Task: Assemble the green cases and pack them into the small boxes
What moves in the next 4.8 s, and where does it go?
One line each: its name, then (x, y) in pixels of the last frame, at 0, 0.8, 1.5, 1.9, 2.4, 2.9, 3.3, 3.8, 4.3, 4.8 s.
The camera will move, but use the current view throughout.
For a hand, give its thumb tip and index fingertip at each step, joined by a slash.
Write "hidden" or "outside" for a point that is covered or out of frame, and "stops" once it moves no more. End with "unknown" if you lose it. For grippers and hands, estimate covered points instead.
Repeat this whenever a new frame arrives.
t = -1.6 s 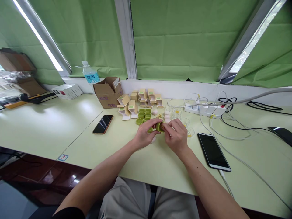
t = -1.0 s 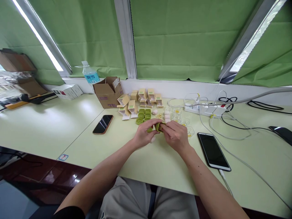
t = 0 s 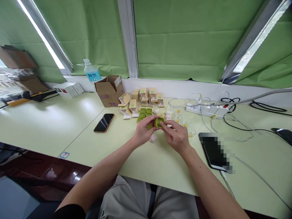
green plastic case with yellow loop: (159, 122) (160, 124) (160, 125) (160, 125) (161, 124) (160, 123) (160, 123) (160, 122) (149, 113) (154, 119)
pale pink rounded insert: (153, 138) (153, 138) (153, 138) (153, 138) (153, 138) (153, 138) (153, 138) (153, 138) (152, 137) (163, 122)
left hand: (158, 128)/(159, 117) (160, 129)/(163, 120) (161, 131)/(163, 120) (160, 130)/(163, 120) (161, 129)/(162, 119) (159, 128)/(159, 118) (160, 128)/(161, 118) (160, 128)/(160, 118) (151, 117)/(146, 108) (154, 123)/(154, 113)
right hand: (165, 127)/(159, 123) (166, 126)/(162, 124) (166, 126)/(161, 127) (165, 125)/(161, 125) (168, 129)/(159, 126) (162, 130)/(157, 126) (162, 129)/(157, 127) (161, 128)/(157, 128) (158, 138)/(151, 136) (160, 125)/(162, 121)

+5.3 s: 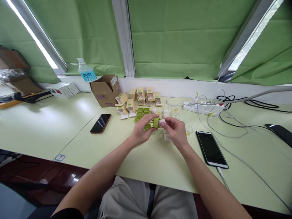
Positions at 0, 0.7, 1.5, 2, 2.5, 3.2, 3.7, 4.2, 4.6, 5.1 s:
green plastic case with yellow loop: (156, 123) (158, 122) (157, 122) (153, 120) (153, 120) (145, 117) (147, 115) (149, 114) (148, 114) (151, 117)
pale pink rounded insert: (162, 122) (162, 122) (161, 122) (158, 122) (158, 122) (149, 115) (151, 115) (153, 114) (152, 113) (155, 116)
clear cover with yellow sticker: hidden hidden hidden hidden hidden (178, 132) (180, 133) (177, 120) (167, 116) (163, 119)
left hand: (156, 127)/(159, 116) (161, 128)/(161, 115) (160, 125)/(159, 114) (158, 126)/(156, 112) (158, 126)/(156, 112) (154, 121)/(146, 112) (154, 121)/(148, 111) (153, 121)/(150, 109) (152, 120)/(149, 108) (154, 121)/(152, 112)
right hand: (158, 123)/(160, 122) (160, 120)/(159, 122) (159, 120)/(157, 122) (159, 122)/(159, 120) (158, 121)/(158, 119) (183, 109)/(181, 112) (182, 129)/(179, 128) (179, 120)/(180, 121) (170, 116)/(172, 109) (164, 119)/(164, 111)

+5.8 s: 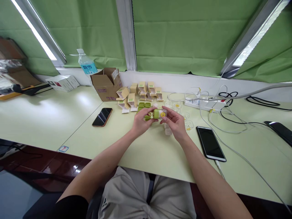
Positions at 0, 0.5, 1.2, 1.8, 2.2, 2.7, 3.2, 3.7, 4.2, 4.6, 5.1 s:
green plastic case with yellow loop: (156, 114) (159, 112) (159, 114) (157, 124) (158, 128) stops
clear cover with yellow sticker: (163, 114) (165, 112) (161, 118) (157, 129) (158, 132) stops
small tan box with green label: (142, 88) (142, 88) (142, 88) (142, 88) (142, 88) (142, 88) (143, 89) (166, 95) (172, 107) (164, 106) (157, 106)
left hand: (156, 118)/(156, 108) (161, 122)/(157, 102) (160, 120)/(162, 111) (160, 128)/(161, 124) (160, 132)/(163, 121) (141, 97)/(140, 94) (140, 93)/(142, 94) (151, 116)/(154, 119) (156, 121)/(156, 111) (158, 121)/(159, 110) (150, 116)/(155, 106)
right hand: (162, 117)/(161, 107) (163, 115)/(164, 106) (156, 120)/(165, 112) (175, 112)/(178, 110) (175, 113)/(175, 113) (173, 114)/(173, 114) (171, 115)/(169, 115) (173, 108)/(172, 102) (168, 111)/(170, 107) (164, 113)/(165, 105) (158, 122)/(160, 107)

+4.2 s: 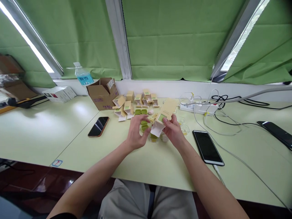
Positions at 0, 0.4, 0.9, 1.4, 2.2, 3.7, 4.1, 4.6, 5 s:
green plastic case with yellow loop: (154, 136) (154, 136) (154, 136) (154, 136) (154, 136) (154, 136) (154, 134) (155, 126) (142, 141)
pale pink rounded insert: hidden hidden hidden hidden hidden hidden hidden (150, 124) (135, 141)
clear cover with yellow sticker: (154, 140) (154, 140) (154, 140) (154, 140) (154, 140) (154, 140) (154, 139) (149, 124) (134, 142)
small tan box with green label: (166, 114) (156, 114) (147, 114) (148, 115) (146, 115) (142, 116) (135, 142) (134, 141) (135, 144)
left hand: (151, 128)/(150, 119) (153, 128)/(154, 117) (145, 124)/(149, 113) (149, 128)/(151, 114) (148, 125)/(148, 115) (148, 123)/(137, 108) (132, 145)/(137, 131) (132, 138)/(126, 132) (138, 145)/(142, 136)
right hand: (163, 118)/(165, 114) (158, 120)/(159, 112) (153, 130)/(154, 114) (153, 124)/(154, 115) (154, 126)/(152, 117) (151, 130)/(157, 116) (153, 141)/(153, 133) (152, 132)/(153, 122) (139, 149)/(138, 133)

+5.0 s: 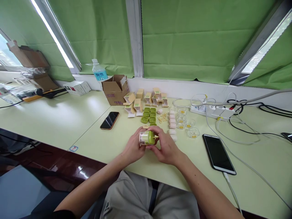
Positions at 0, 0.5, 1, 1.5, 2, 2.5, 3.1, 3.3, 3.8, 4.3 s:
left hand: (146, 142)/(150, 133) (143, 139)/(148, 129) (144, 138)/(147, 128) (148, 136)/(148, 129) (147, 140)/(148, 136) (145, 141)/(148, 141) (147, 144)/(150, 141) (149, 146)/(150, 130) (151, 146)/(152, 128) (148, 101)/(145, 98)
right hand: (147, 145)/(148, 130) (153, 142)/(147, 134) (152, 141)/(149, 137) (155, 137)/(156, 127) (154, 138)/(156, 135) (156, 139)/(154, 141) (155, 140)/(154, 144) (157, 134)/(158, 141) (163, 130)/(163, 137) (161, 133)/(163, 140)

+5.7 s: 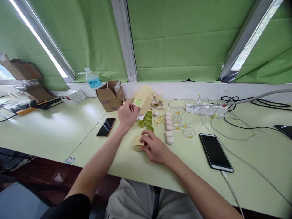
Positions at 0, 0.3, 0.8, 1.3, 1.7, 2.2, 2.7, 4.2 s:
small tan box with green label: (143, 101) (155, 107) (164, 113) (165, 113) (167, 113) (163, 113) (163, 114) (129, 125)
left hand: (134, 107)/(132, 109) (144, 113)/(142, 116) (157, 126)/(159, 115) (157, 124)/(162, 116) (161, 134)/(163, 112) (158, 122)/(158, 116) (160, 124)/(157, 117) (132, 130)/(129, 119)
right hand: (144, 148)/(142, 144) (157, 129)/(159, 116) (164, 126)/(163, 117) (166, 125)/(165, 117) (165, 123)/(168, 114) (164, 127)/(163, 117) (161, 129)/(164, 118) (139, 150)/(140, 135)

